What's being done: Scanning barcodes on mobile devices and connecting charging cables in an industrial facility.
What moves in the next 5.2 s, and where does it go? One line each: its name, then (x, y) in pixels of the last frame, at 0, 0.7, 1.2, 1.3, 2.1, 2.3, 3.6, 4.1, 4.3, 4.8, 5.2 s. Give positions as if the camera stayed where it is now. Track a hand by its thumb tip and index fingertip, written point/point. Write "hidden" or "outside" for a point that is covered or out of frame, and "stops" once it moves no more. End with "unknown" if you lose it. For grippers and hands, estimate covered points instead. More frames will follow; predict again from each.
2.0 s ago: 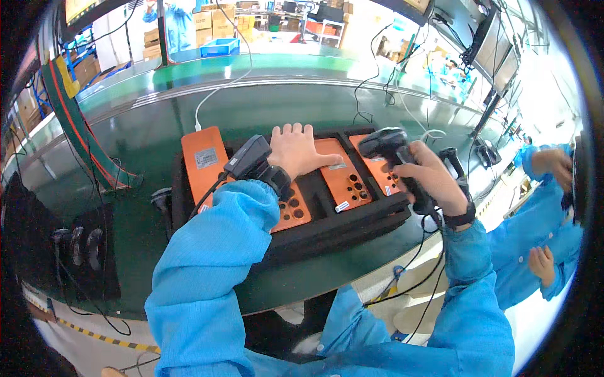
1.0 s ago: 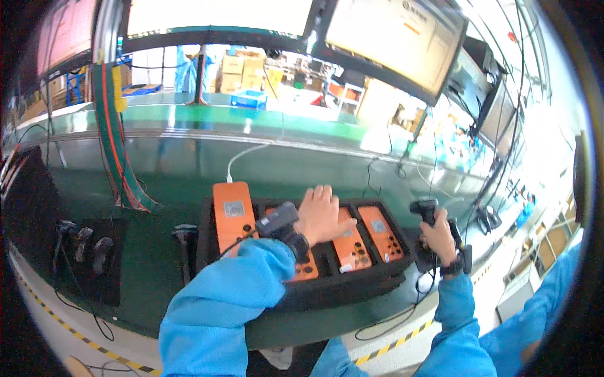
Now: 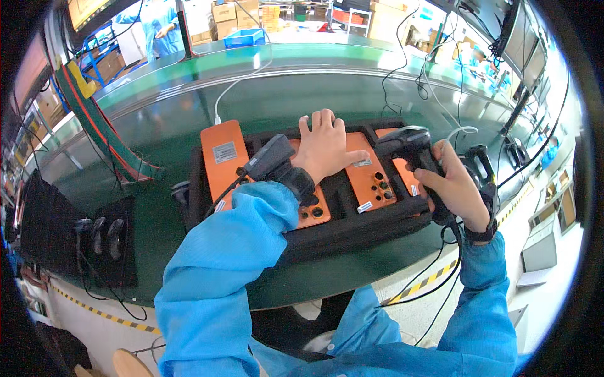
black barcode scanner: (422, 160) (436, 149) (458, 186) (468, 188) (442, 170) stops
orange smartphone: (367, 172) (367, 172) (367, 172) (367, 172) (367, 172) (359, 164) (394, 163) (354, 150) stops
white charging cable: (447, 115) (447, 115) (447, 115) (447, 115) (447, 115) (446, 116) (458, 110) (384, 91) stops
left hand: (363, 155)/(332, 129) (367, 160)/(331, 124) (356, 150)/(332, 135) (354, 150)/(330, 133) (348, 140)/(348, 148) (358, 143)/(356, 145) (394, 155)/(380, 134) (277, 166)/(265, 156) (267, 178)/(249, 160) (274, 180)/(256, 164) (269, 174)/(250, 154)
right hand: (418, 172)/(433, 160) (431, 156)/(441, 148) (425, 178)/(436, 173) (435, 165)/(444, 167) (401, 143)/(399, 152) (397, 141)/(394, 146) (403, 121)/(398, 118) (345, 119)/(343, 107) (307, 126)/(311, 119) (212, 122)/(231, 135) (212, 118)/(223, 132)

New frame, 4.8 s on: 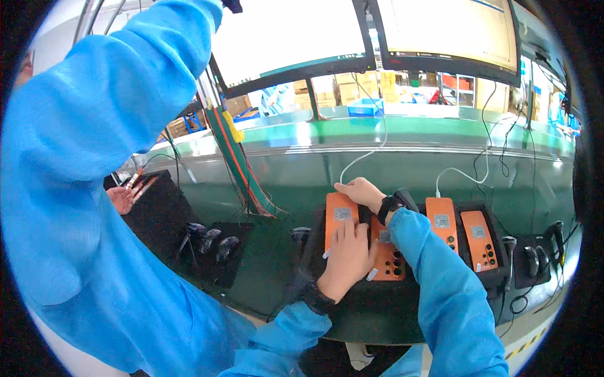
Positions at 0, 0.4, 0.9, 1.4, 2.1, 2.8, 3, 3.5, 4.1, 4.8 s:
black barcode scanner: (299, 242) (299, 242) (295, 235) (292, 228) (367, 250) (364, 249) (365, 250) (367, 234) (374, 238) (323, 216)
orange smartphone: (342, 222) (339, 224) (341, 241) stops
white charging cable: (371, 153) (377, 152) (391, 149) (401, 166) (402, 161) (403, 161) (402, 163) stops
left hand: (374, 241)/(364, 226) (372, 236)/(361, 217) (319, 242)/(311, 235) (291, 230)/(298, 235) (376, 231)/(376, 258) (381, 232)/(374, 258) (381, 228)/(378, 262) (382, 212)/(381, 246) (389, 214)/(390, 246) (333, 196)/(329, 217)
right hand: (336, 185)/(349, 199) (337, 182)/(343, 195) (384, 200)/(393, 196) (387, 234)/(399, 211) (395, 230)/(403, 213) (399, 230)/(404, 214) (399, 232)/(405, 216) (404, 227)/(402, 207) (405, 228)/(401, 210) (390, 227)/(402, 214)

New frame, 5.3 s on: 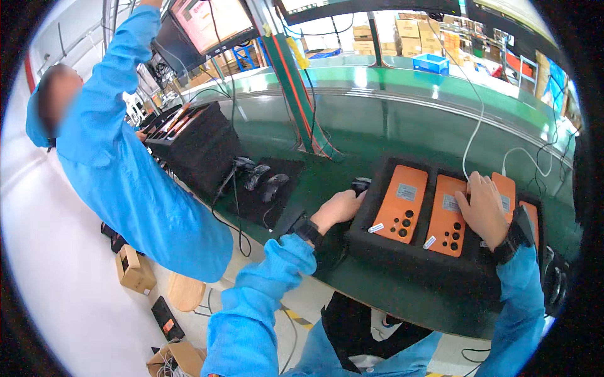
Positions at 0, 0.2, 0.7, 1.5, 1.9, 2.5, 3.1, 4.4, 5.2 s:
orange smartphone: (447, 216) (447, 216) (446, 212) (462, 216) (466, 215) (468, 201) (455, 211) stops
white charging cable: (477, 130) (480, 130) (485, 135) (518, 139) (514, 133) (483, 134) stops
left hand: (365, 193)/(352, 203) (386, 178)/(377, 175) (434, 221)/(434, 196) (459, 223)/(447, 204) (460, 224)/(448, 190) (383, 201)/(417, 208) (257, 255)/(253, 266) (212, 284)/(217, 295) (251, 311)/(273, 339)
right hand: (460, 194)/(472, 188) (458, 199)/(471, 192) (457, 188)/(470, 183) (490, 176)/(485, 175) (490, 174)/(487, 174) (483, 167)/(486, 152) (329, 331)/(327, 317) (320, 348)/(317, 339) (316, 357)/(317, 346)

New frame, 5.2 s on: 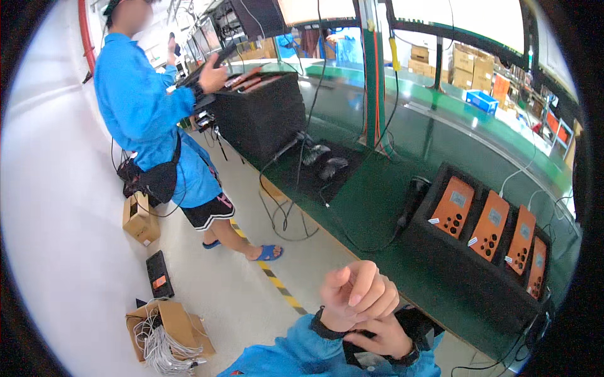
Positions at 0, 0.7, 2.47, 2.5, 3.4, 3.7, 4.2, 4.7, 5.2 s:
left hand: (337, 268)/(348, 303) (380, 256)/(374, 285) (392, 232)/(386, 251) (391, 232)/(385, 251) (384, 236)/(380, 257) (384, 238)/(381, 260) (389, 239)/(384, 260) (412, 252)/(406, 280) (422, 329)/(486, 351)
right hand: (346, 340)/(351, 328) (351, 342)/(350, 333) (354, 324)/(355, 314) (355, 324)/(356, 314) (352, 326)/(354, 312) (348, 327)/(351, 316) (351, 325)/(356, 313) (383, 351)/(378, 337) (418, 347)/(416, 335)

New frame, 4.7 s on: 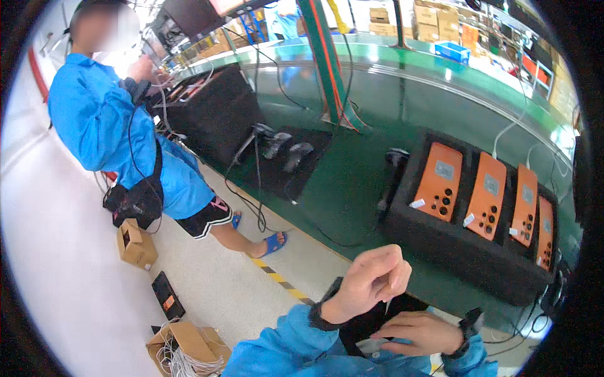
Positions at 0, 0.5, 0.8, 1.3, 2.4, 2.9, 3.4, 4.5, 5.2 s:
left hand: (389, 250)/(388, 282) outside outside (464, 318)/(488, 345) (489, 345)/(494, 361) (481, 357)/(487, 361) (479, 354)/(480, 354) (444, 213)/(442, 186) (447, 209)/(443, 182)
right hand: (382, 349)/(374, 336) (419, 341)/(415, 329) (392, 324)/(393, 316) (378, 327)/(375, 313) (388, 318)/(386, 309) (404, 319)/(399, 309) (402, 320)/(396, 312) (387, 313)/(380, 307) (522, 182)/(523, 184)

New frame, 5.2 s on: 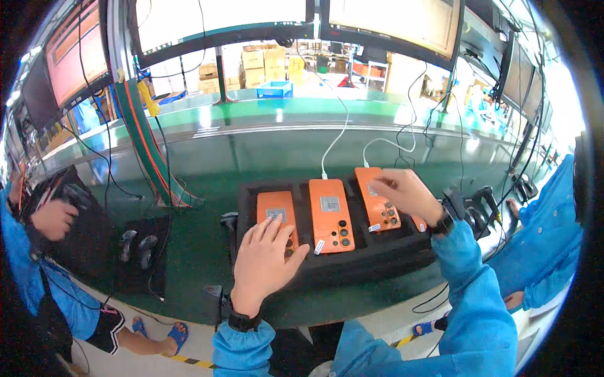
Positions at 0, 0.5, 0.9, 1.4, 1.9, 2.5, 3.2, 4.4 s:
orange smartphone: (378, 199) (386, 196) (387, 206) (382, 217) stops
white charging cable: (339, 137) (339, 137) (339, 137) (339, 137) (339, 137) (351, 122) stops
white charging cable: (396, 145) (400, 136) (398, 136) (417, 133) (427, 148) stops
right hand: (374, 186)/(376, 185) (379, 154)/(378, 166) (380, 153)/(382, 167) (364, 152)/(377, 159) (323, 169)/(331, 184) (330, 158)/(324, 169) (328, 165)/(320, 176) (326, 168)/(320, 179)

